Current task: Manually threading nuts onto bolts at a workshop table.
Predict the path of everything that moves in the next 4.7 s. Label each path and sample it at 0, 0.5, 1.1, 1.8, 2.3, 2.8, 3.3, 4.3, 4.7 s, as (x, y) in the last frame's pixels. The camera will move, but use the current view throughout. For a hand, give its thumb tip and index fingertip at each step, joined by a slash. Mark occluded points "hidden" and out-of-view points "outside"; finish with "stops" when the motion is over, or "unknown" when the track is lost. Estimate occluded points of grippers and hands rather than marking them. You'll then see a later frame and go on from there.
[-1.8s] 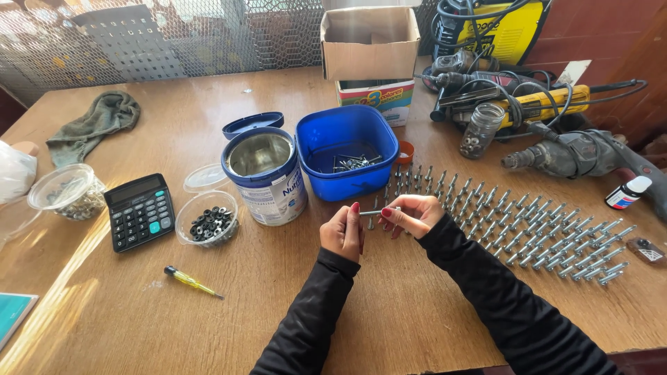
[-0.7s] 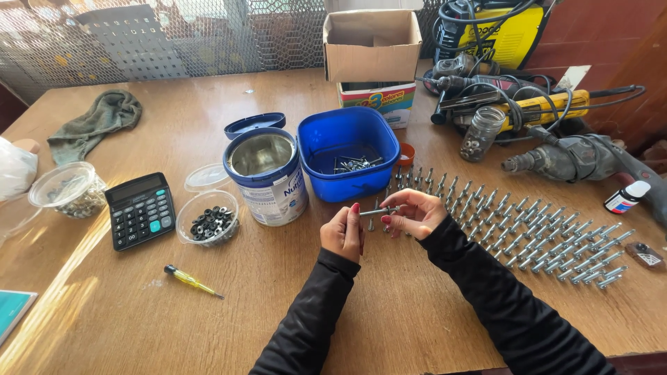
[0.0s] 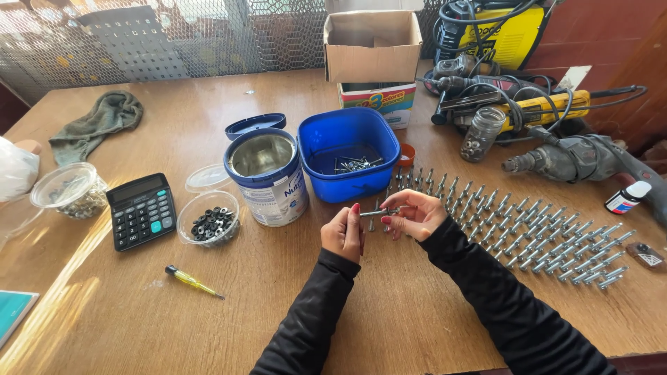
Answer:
right hand: (381, 219)/(383, 205) (383, 211)/(383, 208) (383, 211)/(383, 213) (384, 211)/(386, 215) (382, 211)/(384, 214) (382, 221)/(383, 209) (381, 217)/(382, 205) (384, 216)/(384, 207) (385, 208)/(385, 219)

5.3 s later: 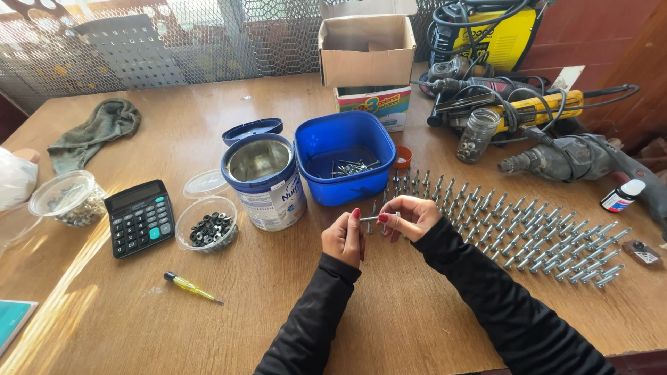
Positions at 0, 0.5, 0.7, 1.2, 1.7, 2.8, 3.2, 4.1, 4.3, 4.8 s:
right hand: (379, 216)/(381, 215) (377, 222)/(378, 203) (378, 219)/(378, 212) (375, 221)/(376, 204) (377, 215)/(376, 211) (378, 217)/(380, 215) (373, 224)/(374, 203) (374, 223)/(375, 210) (377, 213)/(379, 222) (374, 220)/(373, 209)

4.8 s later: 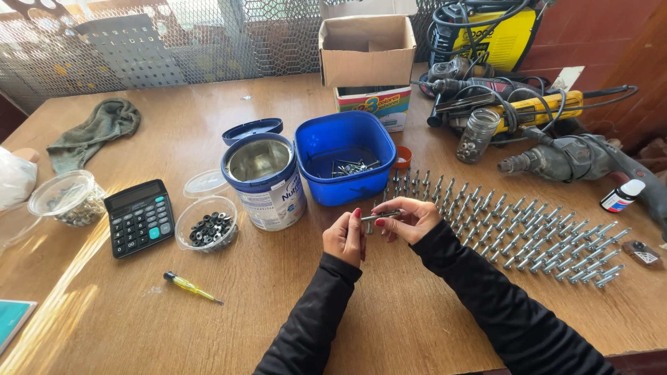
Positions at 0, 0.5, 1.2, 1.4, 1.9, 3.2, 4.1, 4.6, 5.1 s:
left hand: (356, 209)/(364, 238) (358, 210)/(364, 239) (360, 212)/(366, 240) (357, 209)/(365, 239) (358, 210)/(365, 238) (361, 213)/(368, 241) (381, 225)/(373, 209) (379, 225)/(372, 211) (375, 220)/(370, 210)
right hand: (375, 220)/(374, 208) (377, 214)/(376, 216) (378, 213)/(380, 221) (376, 220)/(378, 208) (379, 215)/(379, 216) (379, 213)/(379, 223) (383, 210)/(383, 224) (383, 205)/(389, 233) (384, 208)/(383, 231)

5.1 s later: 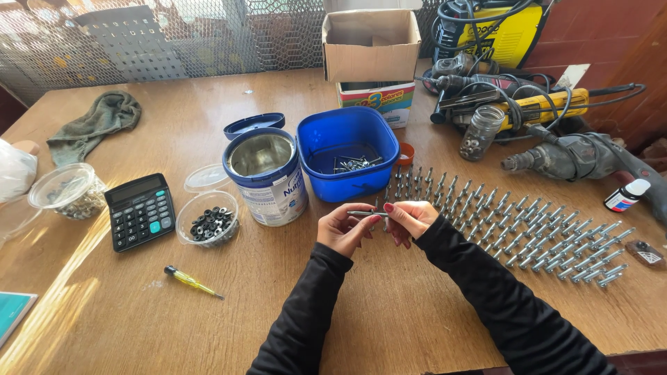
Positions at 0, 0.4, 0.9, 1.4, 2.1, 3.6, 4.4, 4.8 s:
right hand: (387, 205)/(385, 228) (385, 205)/(385, 215) (387, 200)/(388, 218) (387, 199)/(389, 223) (385, 205)/(382, 217) (390, 195)/(387, 225) (392, 197)/(391, 226) (387, 215)/(387, 206)

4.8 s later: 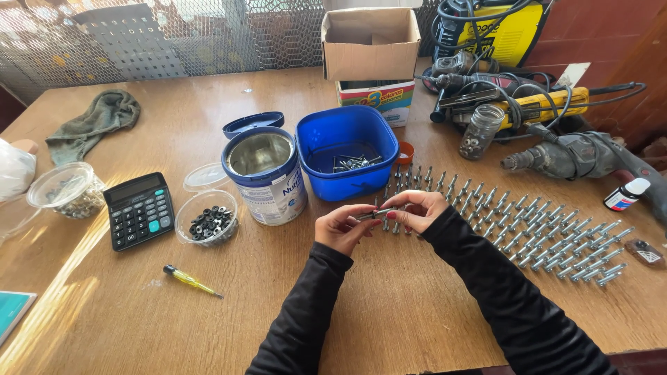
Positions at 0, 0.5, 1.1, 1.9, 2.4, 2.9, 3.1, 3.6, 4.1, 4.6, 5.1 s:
right hand: (386, 214)/(386, 205) (386, 206)/(385, 214) (388, 200)/(389, 223) (387, 212)/(387, 207) (390, 198)/(389, 218) (394, 193)/(393, 223) (391, 196)/(392, 218) (393, 192)/(389, 221) (391, 203)/(390, 203) (390, 209)/(391, 202) (392, 197)/(390, 215)

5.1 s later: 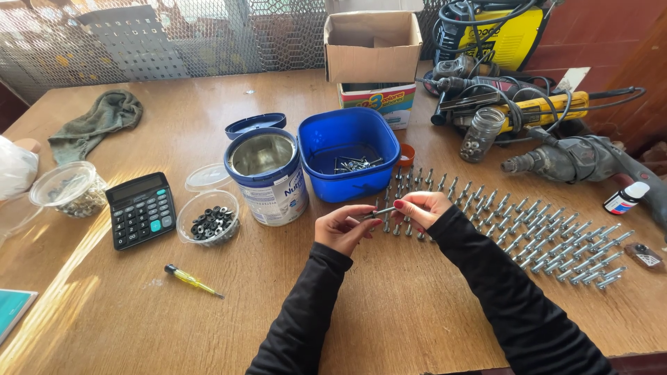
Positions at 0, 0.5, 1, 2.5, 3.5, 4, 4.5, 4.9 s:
right hand: (393, 199)/(391, 217) (394, 196)/(393, 221) (389, 210)/(390, 203) (390, 207)/(392, 204) (394, 200)/(394, 219) (399, 195)/(393, 218) (392, 205)/(393, 205) (394, 201)/(391, 209)

